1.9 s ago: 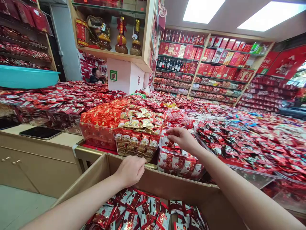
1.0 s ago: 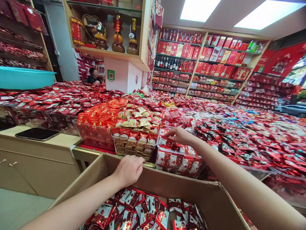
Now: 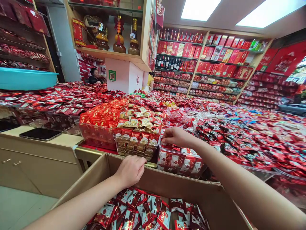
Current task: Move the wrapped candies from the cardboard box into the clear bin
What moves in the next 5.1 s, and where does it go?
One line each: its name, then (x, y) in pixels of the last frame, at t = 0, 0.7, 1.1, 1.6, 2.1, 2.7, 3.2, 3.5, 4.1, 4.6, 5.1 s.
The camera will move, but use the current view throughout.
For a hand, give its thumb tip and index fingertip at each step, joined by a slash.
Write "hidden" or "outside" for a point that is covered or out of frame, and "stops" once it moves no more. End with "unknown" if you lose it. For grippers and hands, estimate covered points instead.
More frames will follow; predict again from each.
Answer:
red and white wrapped candy: hidden hidden hidden hidden hidden (138, 223) (158, 173) (159, 172) (162, 175) (163, 174) (162, 168)
left hand: (143, 165)/(145, 164) (143, 165)/(145, 164) (143, 164)/(146, 164) (142, 164)/(145, 165) (143, 164)/(145, 164) (145, 163)/(149, 162) (159, 176)/(159, 172) (160, 166)/(159, 170) (160, 178)/(157, 184) (161, 176)/(162, 188) (162, 175)/(164, 187)
right hand: (164, 141)/(165, 142) (168, 134)/(171, 140) (181, 135)/(180, 136) (175, 139)/(174, 139) (161, 162)/(160, 164) outside (162, 184)/(157, 188) (165, 175)/(160, 179) (169, 171)/(169, 174) (170, 170)/(170, 163) (168, 179)/(160, 170)

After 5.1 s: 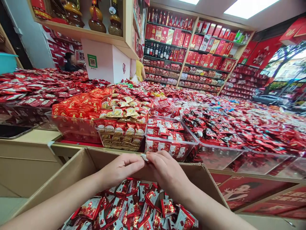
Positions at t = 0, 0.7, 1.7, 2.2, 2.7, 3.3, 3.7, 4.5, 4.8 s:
red and white wrapped candy: (145, 158) (180, 136) stops
red and white wrapped candy: hidden hidden hidden (149, 199) (149, 171) (152, 173) (151, 171) (175, 128) (170, 129)
left hand: (145, 164)/(148, 175) (135, 165)/(140, 157) (137, 169)/(141, 159) (137, 165)/(143, 157) (153, 184)/(156, 174) (149, 172)/(154, 170) (158, 179)/(162, 184) (143, 163)/(148, 160) (136, 159)/(141, 159)
right hand: (152, 167)/(143, 159) (182, 136)/(183, 135) unknown

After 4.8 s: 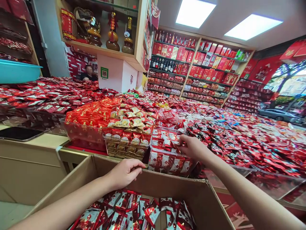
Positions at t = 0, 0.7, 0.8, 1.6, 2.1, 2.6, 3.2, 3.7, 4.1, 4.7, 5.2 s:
red and white wrapped candy: hidden hidden hidden hidden hidden (140, 207) (152, 183) (150, 177) (151, 179) (154, 182) (147, 177)
left hand: (141, 170)/(145, 170) (141, 170)/(145, 171) (141, 170)/(145, 171) (142, 170)/(145, 171) (143, 174)/(147, 174) (145, 179)/(148, 180) (151, 179)/(152, 183) (151, 180)/(154, 173) (152, 182)/(154, 172) (152, 179)/(155, 162) (144, 184)/(153, 158)
right hand: (180, 147)/(180, 146) (179, 152)/(173, 142) (180, 153)/(173, 141) (178, 149)/(175, 139) outside (142, 227)/(144, 214) (153, 190)/(150, 183) (153, 181)/(152, 179) (154, 181)/(152, 178) (153, 194)/(150, 172) (155, 194)/(152, 175)

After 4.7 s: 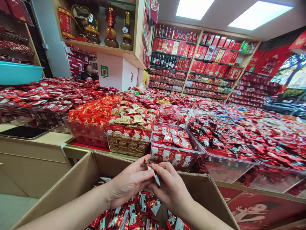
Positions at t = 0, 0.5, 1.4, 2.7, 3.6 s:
red and white wrapped candy: (154, 174) (147, 170) (149, 171) (181, 122) hidden
left hand: (152, 172)/(155, 156) (144, 177)/(153, 152) (155, 171)/(153, 158) (152, 203)/(157, 199) (146, 218)/(153, 210)
right hand: (154, 186)/(150, 166) (155, 186)/(152, 168) (159, 182)/(153, 178) (183, 131)/(180, 131) (178, 146)/(176, 142)

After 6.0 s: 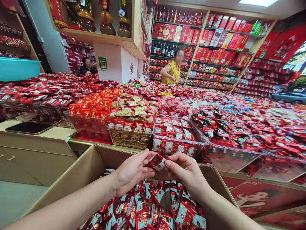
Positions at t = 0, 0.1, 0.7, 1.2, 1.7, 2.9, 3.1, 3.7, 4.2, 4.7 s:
red and white wrapped candy: (157, 162) (155, 158) (156, 170) (160, 168) (175, 123) (169, 131) (170, 130) (167, 130) stops
left hand: (150, 151)/(159, 154) (152, 153)/(162, 158) (159, 179)/(155, 147) (156, 186)/(159, 146) (153, 175)/(165, 156) (154, 189)/(166, 177) (154, 190)/(166, 178) (154, 191)/(165, 179) (154, 193)/(164, 181) (153, 197)/(164, 185)
right hand: (168, 163)/(168, 165) (168, 167)/(166, 165) (158, 177)/(161, 157) (156, 181)/(157, 155) (177, 125)/(175, 124) (172, 138)/(171, 140) (167, 127)/(168, 127) (161, 131)/(163, 133) stops

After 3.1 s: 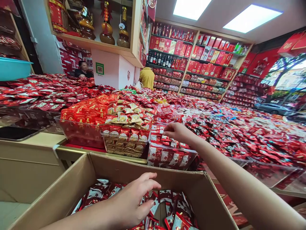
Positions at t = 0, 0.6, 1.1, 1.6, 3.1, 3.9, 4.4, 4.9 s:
left hand: (150, 204)/(162, 189) (149, 204)/(161, 191) (149, 207)/(160, 193) (148, 212)/(160, 197) (146, 218)/(158, 201) (145, 228)/(158, 210) (143, 229)/(155, 212) (145, 227)/(153, 213)
right hand: (163, 136)/(164, 136) (157, 139)/(159, 141) (159, 141)/(157, 141) (159, 140)/(158, 141) (173, 141)/(172, 140) (174, 144)/(163, 133) (174, 143)/(165, 136) (164, 130)/(157, 129)

